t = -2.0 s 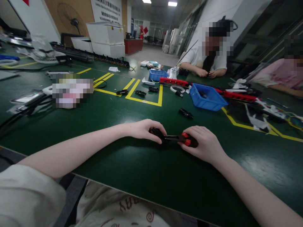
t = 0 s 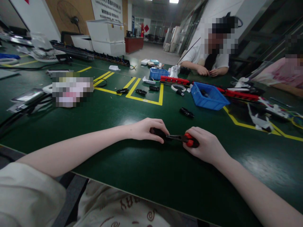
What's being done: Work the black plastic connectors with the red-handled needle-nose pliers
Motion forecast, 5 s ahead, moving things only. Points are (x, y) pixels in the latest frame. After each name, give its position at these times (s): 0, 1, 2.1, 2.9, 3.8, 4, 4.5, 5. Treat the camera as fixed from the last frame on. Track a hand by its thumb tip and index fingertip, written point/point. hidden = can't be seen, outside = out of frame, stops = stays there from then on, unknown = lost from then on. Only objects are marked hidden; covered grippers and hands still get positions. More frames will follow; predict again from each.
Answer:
red-handled needle-nose pliers: (186, 139) (185, 131) (185, 131) stops
black plastic connector: (159, 133) (157, 128) (156, 126) (155, 126) (155, 126) (155, 126) stops
left hand: (164, 143)/(169, 137) (162, 135)/(160, 129) (160, 132)/(160, 126) (158, 131)/(159, 126) (159, 131)/(160, 126) (159, 131)/(160, 126) (161, 132)/(162, 125) (163, 134)/(159, 127)
right hand: (185, 142)/(186, 139) (182, 135)/(183, 125) (188, 140)/(187, 127) (187, 139)/(185, 125) (185, 140)/(186, 129) (185, 140)/(186, 127) (187, 139)/(188, 129) (187, 140)/(188, 129)

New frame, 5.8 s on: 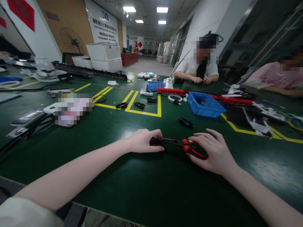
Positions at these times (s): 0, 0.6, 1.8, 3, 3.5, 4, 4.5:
left hand: (164, 150)/(160, 140) (164, 150)/(161, 141) (165, 149)/(162, 139) (163, 147)/(162, 139) (161, 146)/(161, 140) (154, 142)/(159, 142) (159, 148)/(161, 138)
right hand: (189, 151)/(189, 141) (190, 151)/(190, 140) (188, 153)/(188, 141) (186, 151)/(186, 136) stops

